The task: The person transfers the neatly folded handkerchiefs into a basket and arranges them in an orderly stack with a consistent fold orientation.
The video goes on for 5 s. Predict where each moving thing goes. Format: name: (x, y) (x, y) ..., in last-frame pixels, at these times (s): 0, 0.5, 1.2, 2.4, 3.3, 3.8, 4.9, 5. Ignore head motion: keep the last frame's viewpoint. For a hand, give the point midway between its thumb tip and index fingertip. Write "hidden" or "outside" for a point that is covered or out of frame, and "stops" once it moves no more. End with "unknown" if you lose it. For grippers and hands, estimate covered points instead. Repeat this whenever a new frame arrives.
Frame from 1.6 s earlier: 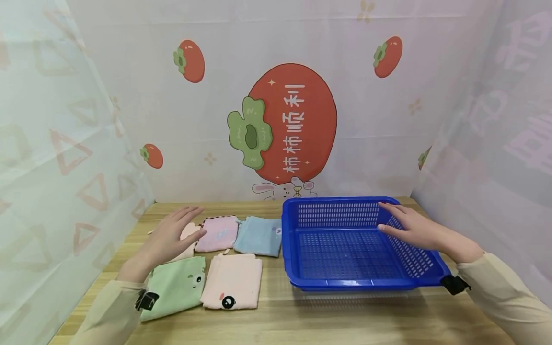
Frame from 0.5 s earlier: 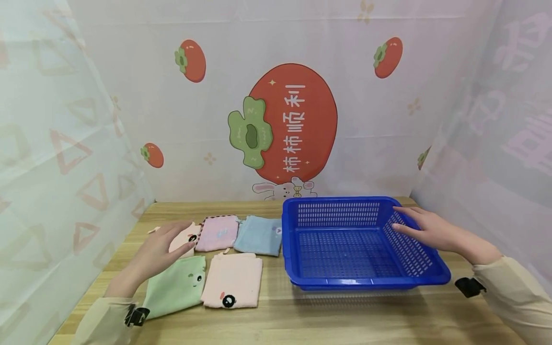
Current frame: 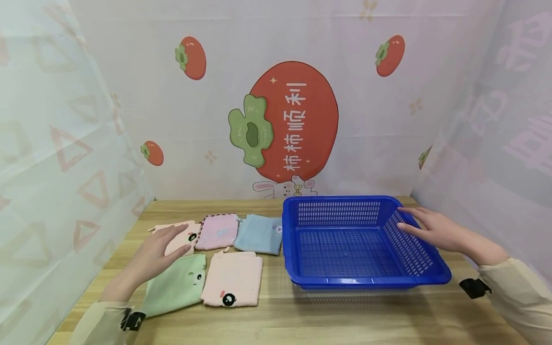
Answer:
left hand: (187, 238) (181, 243) (177, 247) (172, 252) (169, 256) (167, 257) (166, 261) (165, 262)
right hand: (402, 219) (408, 222) (416, 225) (424, 234) (426, 239) stops

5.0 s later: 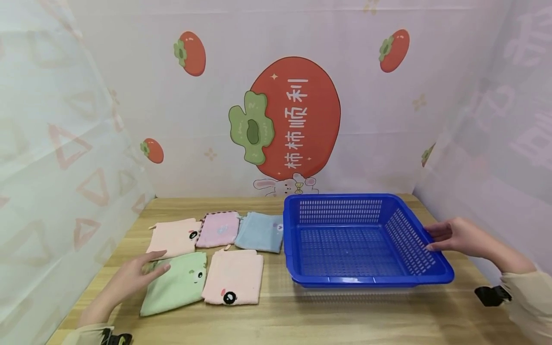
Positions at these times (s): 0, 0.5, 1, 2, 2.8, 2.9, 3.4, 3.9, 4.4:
left hand: (165, 261) (166, 266) (162, 272) (158, 273) stops

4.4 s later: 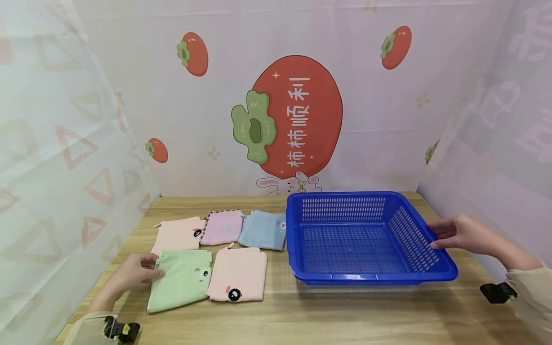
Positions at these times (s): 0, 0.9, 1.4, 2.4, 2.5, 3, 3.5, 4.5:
light green folded handkerchief: (181, 279) (181, 278) (180, 276) (177, 268) (177, 267) (179, 263) (183, 259) (200, 246)
left hand: (160, 271) (160, 269) (159, 263) (159, 258) (159, 258) (160, 251) (166, 246) (184, 237)

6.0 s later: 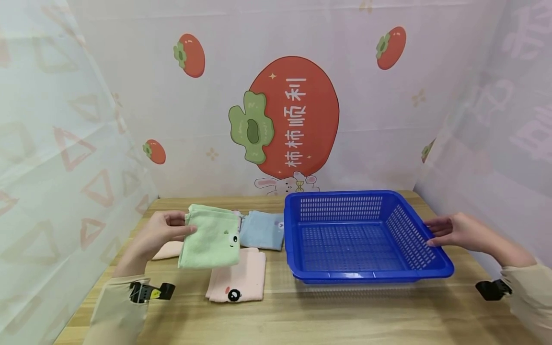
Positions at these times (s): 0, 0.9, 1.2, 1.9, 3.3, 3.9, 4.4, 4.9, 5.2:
light green folded handkerchief: (210, 237) (217, 233) (221, 231) (229, 224) (253, 207) (264, 204) (272, 203) (284, 200) (290, 199)
left hand: (194, 227) (202, 223) (205, 220) (214, 213) (239, 195) (250, 193) (258, 191) (271, 188) (277, 186)

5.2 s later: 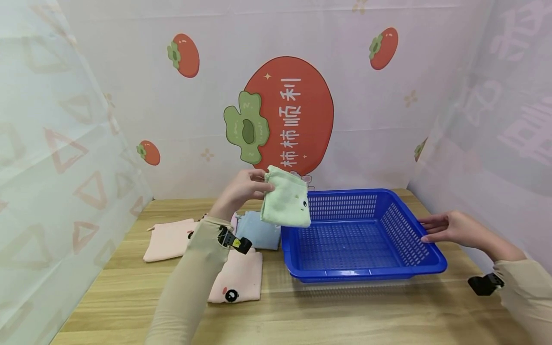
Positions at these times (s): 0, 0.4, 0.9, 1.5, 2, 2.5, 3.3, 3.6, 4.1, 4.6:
light green folded handkerchief: (286, 198) (293, 200) (302, 200) (308, 202) (315, 203) (323, 206) (337, 216) (342, 220) (347, 225) (348, 230)
left hand: (273, 186) (282, 187) (291, 187) (298, 187) (305, 188) (315, 190) (332, 201) (337, 204) (341, 210) (343, 217)

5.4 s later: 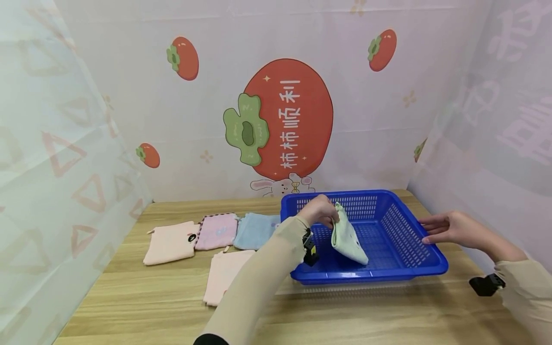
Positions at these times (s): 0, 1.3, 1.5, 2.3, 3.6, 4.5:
light green folded handkerchief: (347, 237) (337, 246) stops
left hand: (340, 221) (332, 215) (332, 212) (331, 208) (317, 204) (296, 208)

